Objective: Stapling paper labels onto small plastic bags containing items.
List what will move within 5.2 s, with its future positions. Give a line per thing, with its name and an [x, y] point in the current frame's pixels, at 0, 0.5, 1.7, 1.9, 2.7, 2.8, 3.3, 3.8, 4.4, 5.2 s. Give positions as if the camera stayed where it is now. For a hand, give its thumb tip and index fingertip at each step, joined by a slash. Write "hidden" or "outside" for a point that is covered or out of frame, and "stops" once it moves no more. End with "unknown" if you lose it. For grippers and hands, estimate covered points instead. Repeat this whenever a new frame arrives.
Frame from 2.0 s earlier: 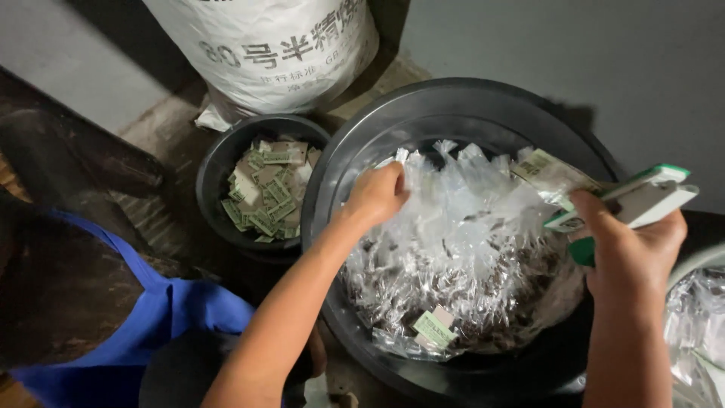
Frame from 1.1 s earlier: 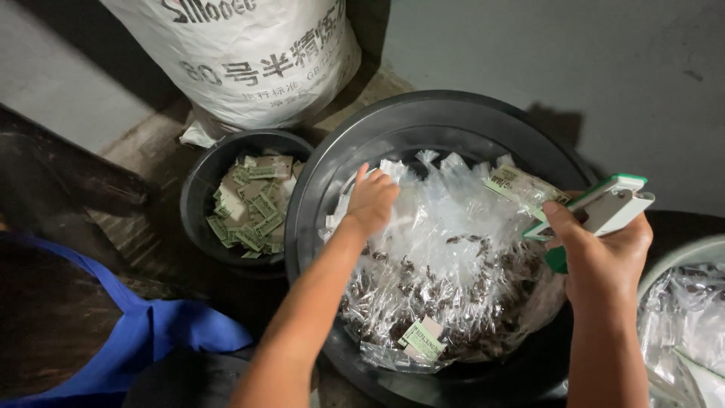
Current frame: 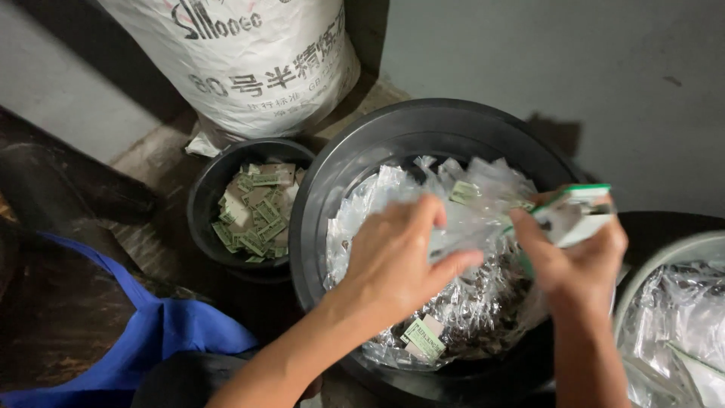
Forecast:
green and white stapler: [570, 220] [586, 226] [595, 205] [578, 213] [572, 209] [549, 208] [582, 223] [567, 221] [589, 216] [527, 208]
green printed paper label: [481, 198] [499, 210] [469, 210] [515, 193] [503, 190] [482, 198] [488, 194] [495, 217] [478, 217] [470, 222]
small clear plastic bag: [464, 227] [475, 229] [466, 232] [490, 214] [476, 208] [468, 214] [495, 227] [480, 231] [481, 238] [474, 242]
small clear plastic bag: hidden hidden hidden hidden [415, 159] [422, 156] [502, 207] [494, 225] [476, 235] [470, 241]
left hand: [481, 256]/[441, 227] [493, 263]/[499, 217] [451, 222]/[450, 233] [496, 206]/[493, 196] [422, 172]/[398, 171] [428, 161]/[417, 162] [511, 216]/[497, 148] [493, 247]/[508, 215] [476, 226]/[469, 219] [472, 226]/[469, 219]
right hand: [518, 211]/[542, 205] [529, 220]/[552, 209] [561, 185]/[565, 190] [541, 207]/[560, 204] [528, 206]/[552, 199] [508, 215]/[534, 200] [530, 217]/[557, 201] [513, 227]/[536, 207] [563, 184]/[583, 188] [509, 185]/[504, 175]

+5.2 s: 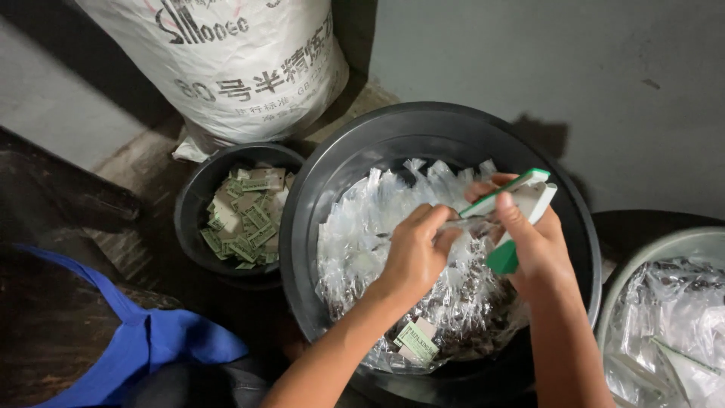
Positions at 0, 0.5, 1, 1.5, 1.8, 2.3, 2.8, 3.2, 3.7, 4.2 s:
green and white stapler: [513, 212] [552, 224] outside outside outside outside outside outside outside outside
green printed paper label: [459, 226] [446, 269] stops
small clear plastic bag: [462, 247] [437, 307] stops
small clear plastic bag: [459, 245] [437, 307] hidden hidden hidden hidden hidden hidden hidden hidden
left hand: [460, 229]/[458, 223] [446, 275]/[443, 259] outside/[518, 364] outside outside outside outside outside outside outside/[441, 407]
right hand: [495, 190]/[491, 180] [552, 202]/[549, 211] outside/[607, 382] outside outside outside outside outside outside outside

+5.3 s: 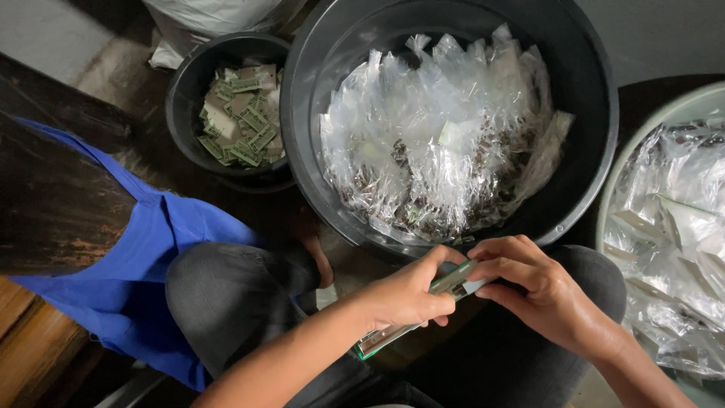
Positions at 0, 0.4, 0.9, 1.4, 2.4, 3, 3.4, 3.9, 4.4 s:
green and white stapler: [419, 306] [421, 305] [426, 298] [550, 156] [596, 51] [580, 74] [606, 54] [569, 63] [558, 62]
green printed paper label: [459, 136] [459, 136] [459, 136] [470, 111] [507, 33] [500, 61] [484, 69] [509, 109] [492, 106]
small clear plastic bag: [451, 175] [451, 175] [451, 175] [461, 149] [495, 68] [490, 83] [480, 107] [504, 129] [485, 134]
small clear plastic bag: hidden hidden hidden hidden [496, 64] [492, 75] [478, 105] [504, 126] [483, 133]
left hand: [452, 302]/[465, 272] [449, 298]/[468, 270] [449, 287]/[461, 267] [521, 137]/[549, 122] [474, 39]/[495, 28] [508, 52]/[487, 27] [494, 70]/[485, 57] [514, 113]/[511, 96] [485, 127]/[480, 115]
right hand: [481, 289]/[471, 278] [479, 298]/[462, 260] [483, 283]/[473, 260] [536, 136]/[487, 115] [579, 25]/[584, 7] [522, 82]/[551, 58] [560, 47]/[602, 26] [559, 35]/[556, 69] [555, 24]/[545, 63]

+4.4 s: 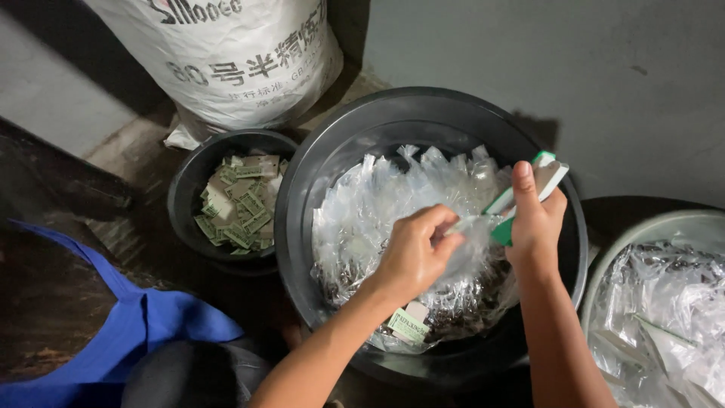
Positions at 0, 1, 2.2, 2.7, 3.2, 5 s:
green and white stapler: [526, 195] [509, 215] [485, 217] [489, 227] [495, 218] [688, 305]
green printed paper label: [470, 223] [457, 224] [441, 211] [439, 222] [447, 231] hidden
small clear plastic bag: [464, 249] [453, 247] [441, 231] [430, 171] [439, 250] hidden
small clear plastic bag: [462, 249] [451, 248] [438, 231] [419, 165] [438, 249] hidden
left hand: [464, 245]/[459, 234] [453, 238]/[446, 234] [434, 229]/[430, 220] [451, 238]/[410, 135] [454, 276]/[455, 261] [394, 313]/[406, 313]
right hand: [521, 165]/[515, 194] [488, 201]/[498, 203] [462, 220]/[483, 207] [457, 224]/[470, 218] [468, 241]/[484, 227] [636, 293]/[676, 296]

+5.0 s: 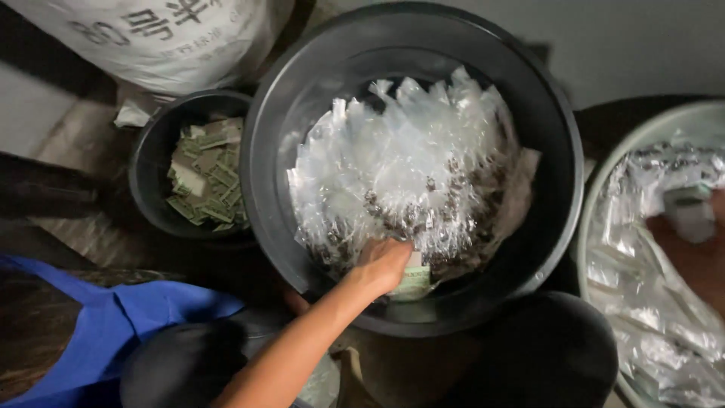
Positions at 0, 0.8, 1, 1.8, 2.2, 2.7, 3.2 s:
green and white stapler: [688, 211] [499, 144] [556, 121] [605, 102] [571, 108] [535, 111] [559, 132]
green printed paper label: [412, 280] [432, 99] [504, 80] [523, 85] [485, 103] [492, 105] [467, 124]
small clear plastic bag: hidden hidden hidden [442, 43] [423, 29] [477, 57] [462, 153]
left hand: [386, 266]/[399, 263] [428, 132]/[429, 130] [485, 111]/[484, 111] [433, 81]/[420, 89] [432, 61]/[414, 61] [470, 109]/[468, 107] [479, 125]/[483, 117]
right hand: [632, 207]/[674, 204] [465, 143]/[468, 135] [524, 111]/[539, 104] [553, 106]/[577, 88] [519, 119]/[544, 106] [494, 119]/[517, 103] [496, 139]/[522, 118]

